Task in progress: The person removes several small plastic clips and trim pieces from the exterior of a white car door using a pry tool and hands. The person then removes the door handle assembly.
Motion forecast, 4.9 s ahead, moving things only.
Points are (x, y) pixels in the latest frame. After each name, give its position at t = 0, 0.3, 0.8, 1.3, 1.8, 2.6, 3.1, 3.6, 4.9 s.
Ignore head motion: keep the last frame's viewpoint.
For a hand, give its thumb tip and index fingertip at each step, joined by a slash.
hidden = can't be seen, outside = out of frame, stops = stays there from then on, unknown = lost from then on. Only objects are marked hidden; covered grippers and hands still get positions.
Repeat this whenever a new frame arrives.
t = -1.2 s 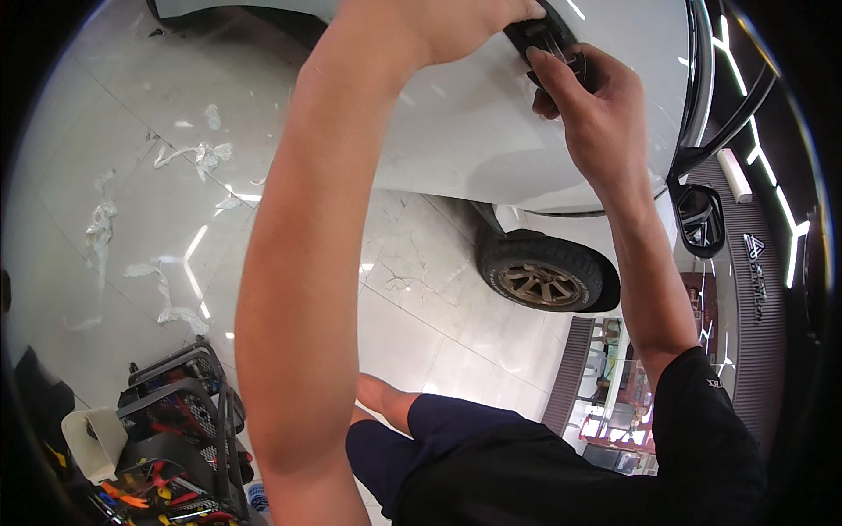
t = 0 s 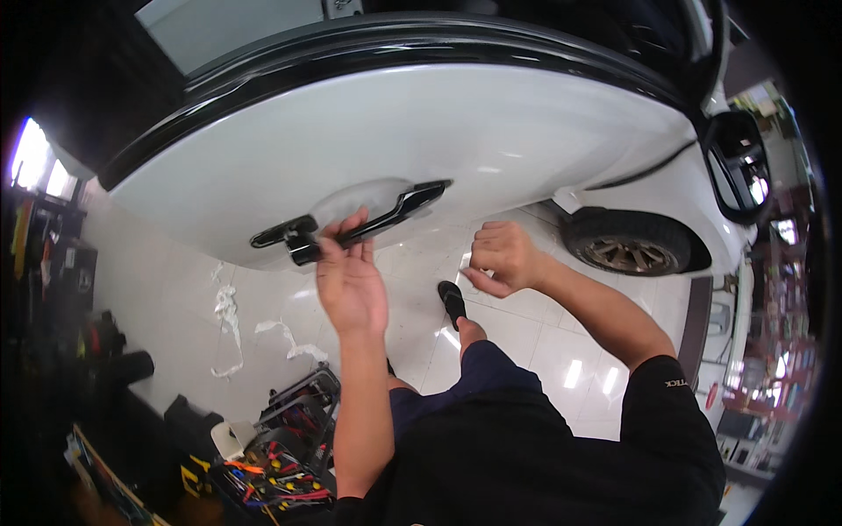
glossy black door handle: (372, 226) (370, 237) (375, 239) (377, 243) (380, 230) (371, 237) (377, 224) (377, 231) (377, 231)
white car front door: (421, 131) (421, 131) (421, 131) (421, 131) (421, 131) (421, 131) (422, 118) (399, 158) (422, 112)
left hand: (328, 243)/(338, 226) (309, 266)/(327, 252) (312, 270)/(331, 254) (305, 268)/(335, 263) (325, 242)/(346, 245) (327, 278)/(355, 257) (177, 209)/(202, 183) (184, 169)/(210, 153) (254, 116)/(279, 110)
right hand: (470, 269)/(488, 267) (493, 270)/(520, 252) (463, 275)/(485, 258) (431, 289)/(460, 276) (457, 302)/(480, 290) (343, 269)/(357, 249) (344, 264)/(359, 231) (470, 185)/(463, 181) (311, 367)/(318, 359)

